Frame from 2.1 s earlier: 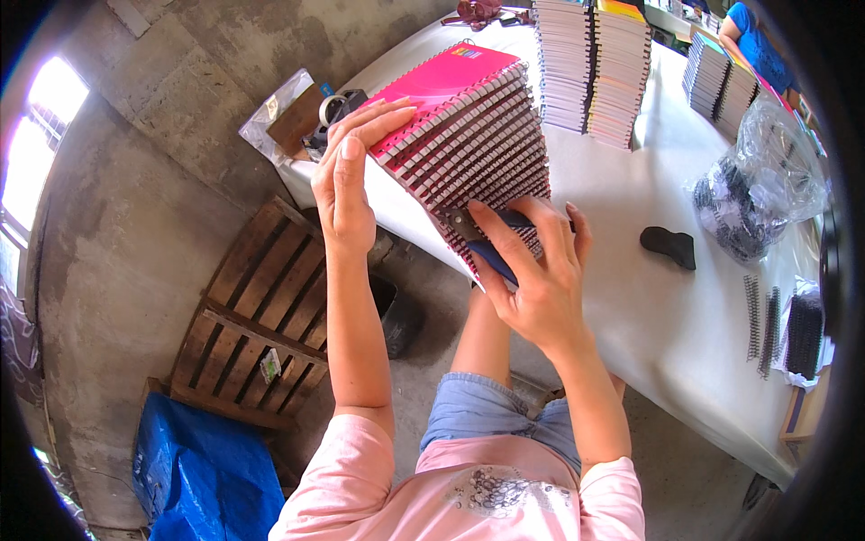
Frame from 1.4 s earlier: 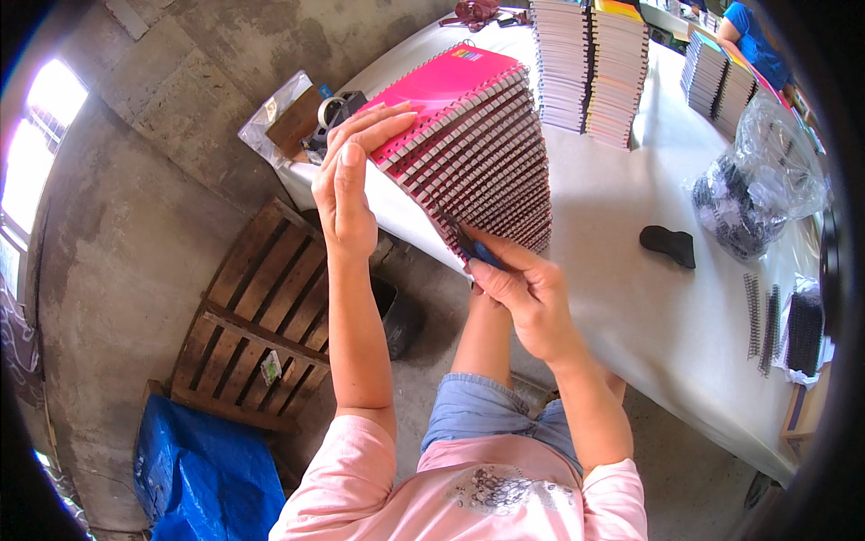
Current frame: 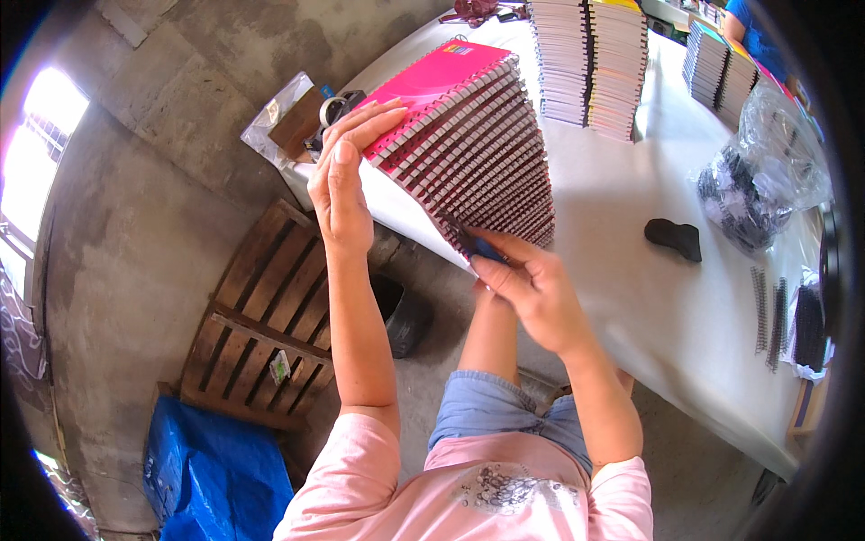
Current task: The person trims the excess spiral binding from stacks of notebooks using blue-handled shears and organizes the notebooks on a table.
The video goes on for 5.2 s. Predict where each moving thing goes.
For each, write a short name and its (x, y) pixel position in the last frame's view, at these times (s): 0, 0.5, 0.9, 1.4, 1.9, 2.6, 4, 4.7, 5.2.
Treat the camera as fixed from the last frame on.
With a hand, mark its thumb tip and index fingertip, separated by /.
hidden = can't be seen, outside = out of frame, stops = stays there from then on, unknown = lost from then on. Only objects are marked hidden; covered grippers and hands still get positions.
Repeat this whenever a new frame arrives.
blue-handled shears: (478, 245) (486, 255) (497, 261) (482, 258) (494, 262) (497, 270) (500, 276) (500, 286) (495, 269)
left hand: (340, 145)/(394, 114) (339, 145)/(393, 113) (338, 145)/(394, 114) (337, 146)/(391, 112) (337, 143)/(391, 111) (334, 144)/(389, 111) (326, 142)/(382, 105) (324, 143)/(380, 105) unknown
right hand: (483, 261)/(471, 233) (477, 271)/(475, 231) (486, 276)/(487, 238) (483, 278)/(475, 246) (484, 278)/(483, 239) (486, 280)/(491, 246) (484, 291)/(483, 260) (486, 295)/(491, 264) (492, 288)/(492, 253)

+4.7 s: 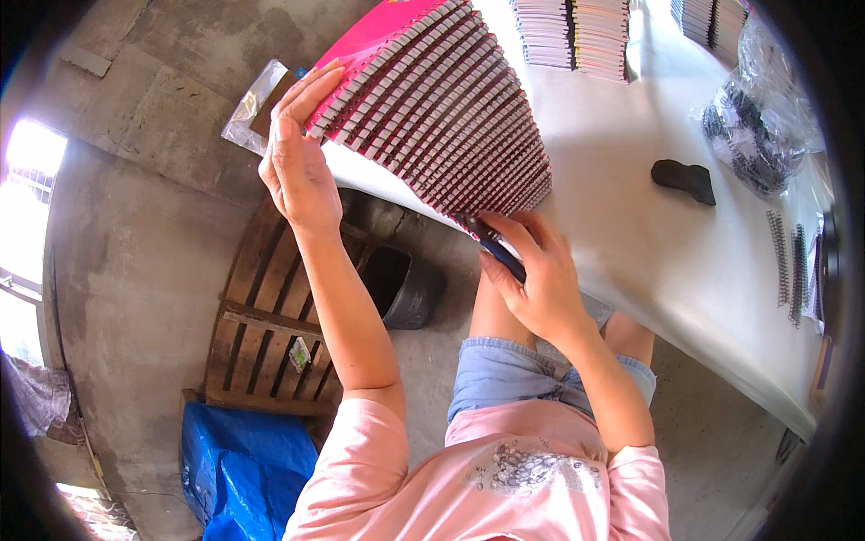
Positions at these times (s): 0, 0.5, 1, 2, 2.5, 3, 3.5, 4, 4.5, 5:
blue-handled shears: (497, 246) (491, 228) (497, 228) (498, 234) (494, 228) (503, 246) (503, 242) (501, 249) (507, 247) (500, 246)
right hand: (483, 257)/(485, 222) (491, 248)/(485, 211) (495, 248)/(484, 206) (494, 253)/(490, 211) (500, 249)/(483, 215) (494, 259)/(495, 228) (496, 259)/(492, 221) (492, 258)/(487, 224) (501, 262)/(501, 224) (492, 258)/(489, 245)

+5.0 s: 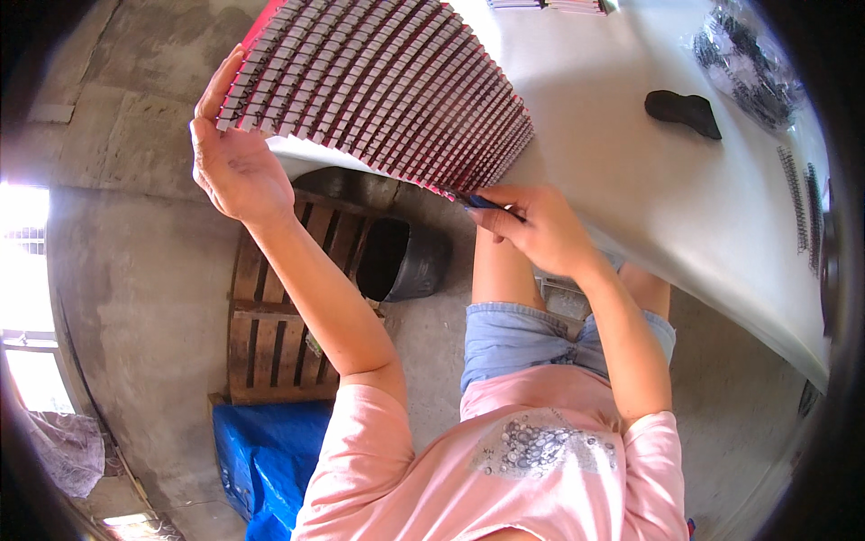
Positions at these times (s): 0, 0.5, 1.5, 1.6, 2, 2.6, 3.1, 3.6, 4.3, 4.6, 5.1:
blue-handled shears: (484, 204) (492, 203) (488, 194) (489, 195) (494, 211) (501, 209) (497, 217) (507, 213) (503, 193) (506, 212) (504, 218)
right hand: (476, 219)/(473, 204) (492, 222)/(480, 180) (498, 213)/(472, 183) (499, 213)/(474, 183) (483, 217)/(479, 190) (501, 226)/(496, 186) (487, 227)/(487, 202) (506, 230)/(502, 190) (523, 198)/(494, 182) (514, 218)/(498, 195) (505, 237)/(498, 208)

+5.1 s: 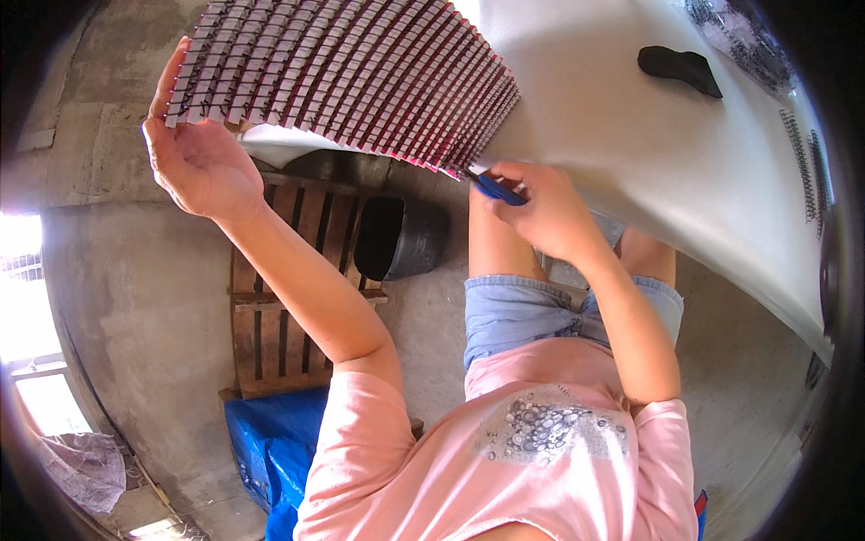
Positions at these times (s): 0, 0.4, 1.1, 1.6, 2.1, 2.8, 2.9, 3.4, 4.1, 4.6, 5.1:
blue-handled shears: (493, 187) (493, 175) (487, 171) (489, 171) (495, 185) (502, 202) (520, 220) (526, 192) (500, 184) (511, 185) (500, 198)
left hand: (137, 130)/(170, 57) (134, 130)/(171, 54) (133, 129)/(167, 56) (137, 129)/(163, 62) (131, 140)/(160, 71) (136, 133)/(170, 47) (128, 150)/(156, 49) (256, 162)/(275, 112) (367, 153)/(380, 107) (374, 146)/(378, 107) (366, 148)/(379, 110)
right hand: (496, 207)/(486, 177) (507, 190)/(488, 153) (501, 175)/(479, 154) (510, 171)/(483, 156) (503, 201)/(494, 181) (513, 220)/(506, 181) (526, 244)/(526, 198) (542, 221)/(520, 184) (503, 202)/(484, 172) (513, 207)/(500, 172) (499, 207)/(489, 177)

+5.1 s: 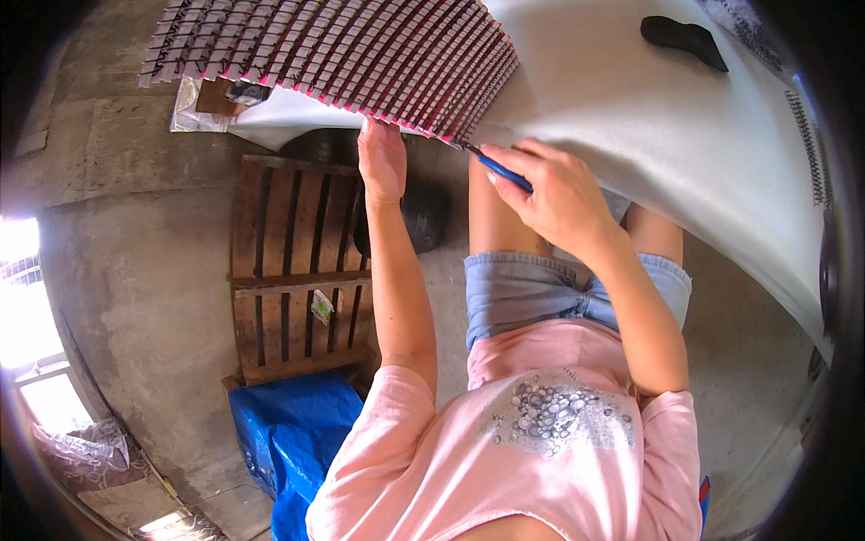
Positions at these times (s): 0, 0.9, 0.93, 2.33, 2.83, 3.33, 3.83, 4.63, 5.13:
blue-handled shears: (501, 168) (502, 163) (501, 161) (508, 153) (508, 157) (503, 163) (555, 184) (680, 101) (680, 101)
stack of pink spiral notebooks: (354, 54) (354, 54) (354, 54) (354, 54) (354, 54) (354, 54) (354, 54) (384, 7) outside
left hand: (360, 119)/(373, 82) (361, 119)/(375, 83) (361, 120)/(375, 83) (363, 116)/(383, 86) (367, 122)/(382, 93) (361, 123)/(380, 92) (302, 111)/(348, 69) (370, 49)/(427, 39) (365, 82)/(415, 50)
right hand: (501, 177)/(490, 146) (506, 185)/(495, 148) (505, 185)/(494, 149) (512, 166)/(493, 140) (522, 169)/(497, 149) (501, 171)/(497, 149) (551, 203)/(548, 157) (495, 71)/(493, 51) outside/(475, 13)

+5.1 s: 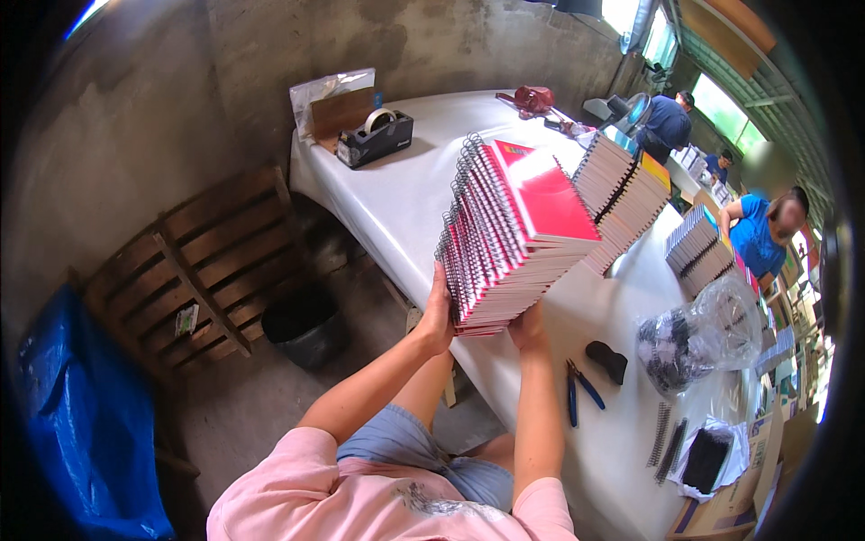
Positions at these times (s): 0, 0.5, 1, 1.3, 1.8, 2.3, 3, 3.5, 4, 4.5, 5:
stack of pink spiral notebooks: (511, 233) (517, 237) (525, 239) (523, 245) (553, 268) (548, 264) (544, 259) (536, 254) (505, 249) (531, 249) (538, 252)
left hand: (437, 259)/(463, 261) (442, 277)/(417, 263) (437, 305)/(447, 251) (444, 315)/(430, 252) (470, 353)/(440, 288) (430, 252)/(452, 238) (436, 236)/(467, 212) (470, 254)/(443, 181) (428, 219)/(452, 203) (411, 215)/(445, 199) (449, 170)/(459, 150)
right hand: (532, 278)/(508, 270) (549, 289)/(526, 275) (457, 340)/(535, 310) (479, 350)/(521, 299) (524, 359)/(516, 324) (597, 292)/(570, 276) (648, 294)/(609, 256) (634, 280)/(588, 236) (548, 330)/(596, 277) (442, 332)/(466, 303) (611, 274)/(594, 219)

